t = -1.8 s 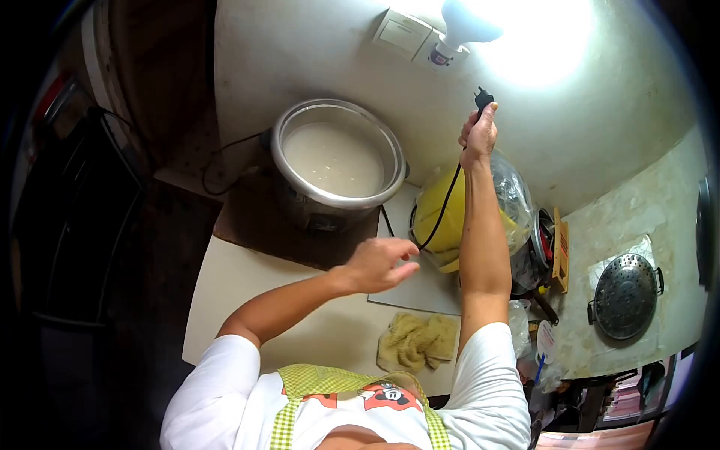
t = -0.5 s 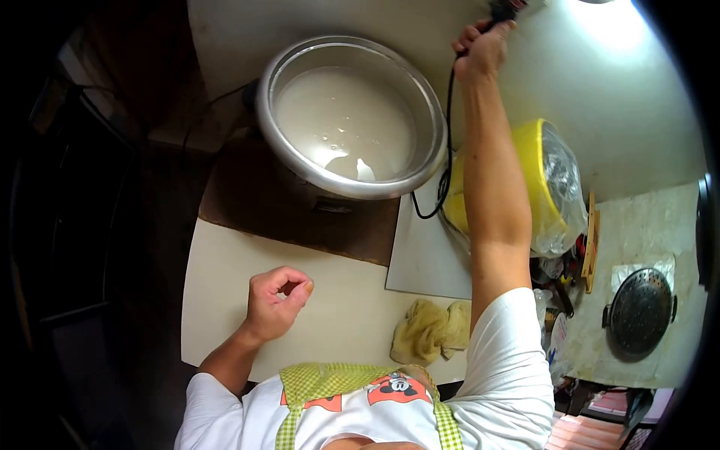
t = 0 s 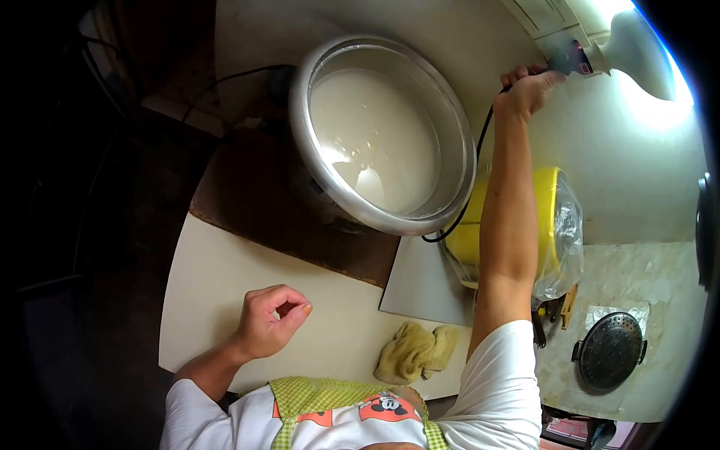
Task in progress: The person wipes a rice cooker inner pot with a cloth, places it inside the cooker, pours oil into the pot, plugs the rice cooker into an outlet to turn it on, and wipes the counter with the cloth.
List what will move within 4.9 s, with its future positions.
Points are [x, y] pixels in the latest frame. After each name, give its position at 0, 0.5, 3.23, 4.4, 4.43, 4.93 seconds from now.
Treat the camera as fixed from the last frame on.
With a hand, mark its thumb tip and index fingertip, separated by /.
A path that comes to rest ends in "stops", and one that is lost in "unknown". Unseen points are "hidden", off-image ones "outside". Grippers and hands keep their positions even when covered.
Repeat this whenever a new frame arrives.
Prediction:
black power plug with cord: [556, 65] [557, 63] hidden [563, 52] stops

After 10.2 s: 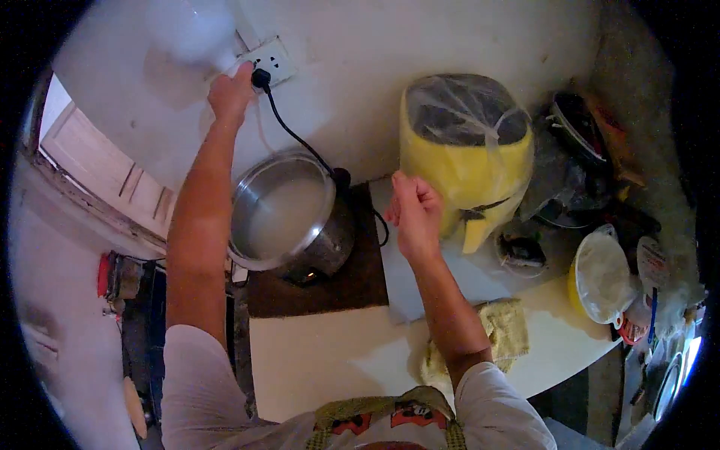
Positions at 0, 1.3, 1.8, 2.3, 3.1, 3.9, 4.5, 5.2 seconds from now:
yellow cloth: [495, 335] [495, 335] [495, 335] [495, 335] [372, 301] [365, 390] [418, 374] [418, 374]
white plug-in light bulb: [196, 32] [183, 75] hidden hidden hidden hidden hidden hidden
right hand: [396, 172]/[403, 202] [449, 223]/[457, 255] unknown

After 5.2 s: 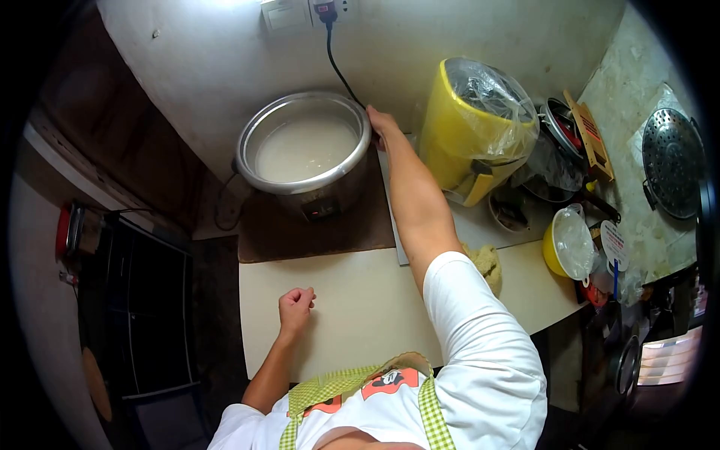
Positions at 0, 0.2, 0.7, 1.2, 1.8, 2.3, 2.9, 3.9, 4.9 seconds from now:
yellow cloth: [484, 268] [484, 268] [461, 287] [409, 169] [384, 131] [384, 130] [372, 133] [348, 261] [203, 184]
left hand: [310, 287]/[312, 298] [320, 291]/[323, 302] [377, 316]/[376, 327] [340, 211]/[335, 210] [356, 83]/[360, 82] [358, 80]/[362, 80] [358, 77]/[358, 82] [332, 103]/[334, 94] [231, 184]/[236, 168]
right hand: [366, 102]/[363, 117] [371, 117]/[371, 133] [462, 276]/[474, 265] [401, 158]/[391, 142] [388, 129]/[375, 112] [391, 127]/[387, 113] [385, 145]/[375, 136] [374, 264]/[361, 242] [399, 280]/[397, 280]

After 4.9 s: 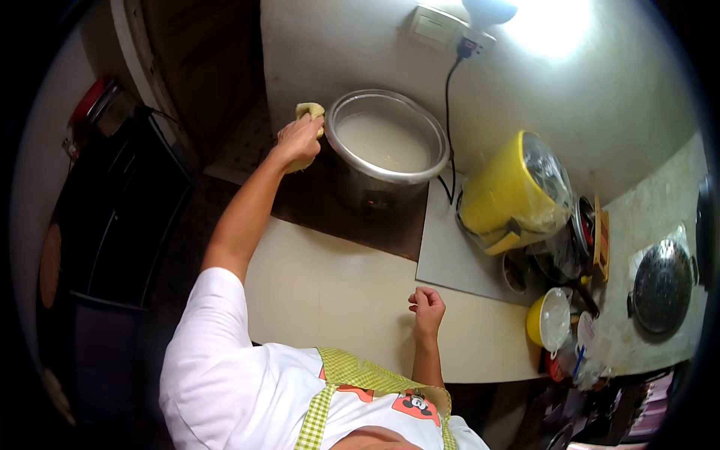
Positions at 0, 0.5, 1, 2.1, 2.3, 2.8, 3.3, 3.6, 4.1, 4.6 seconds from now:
yellow cloth: [308, 121] [397, 302] [481, 342] [297, 305] [429, 319] [451, 351] [356, 313] [514, 367] outside outside
left hand: [310, 137]/[319, 125] [411, 335]/[416, 323] [461, 351]/[475, 341] [335, 315]/[329, 306] [425, 337]/[427, 330] [437, 360]/[438, 354] [360, 319]/[364, 304] [499, 372]/[512, 366] outside outside
right hand: [419, 285]/[417, 284] [449, 378]/[447, 377] outside outside [443, 438]/[442, 438] [434, 437]/[432, 437] outside outside outside outside

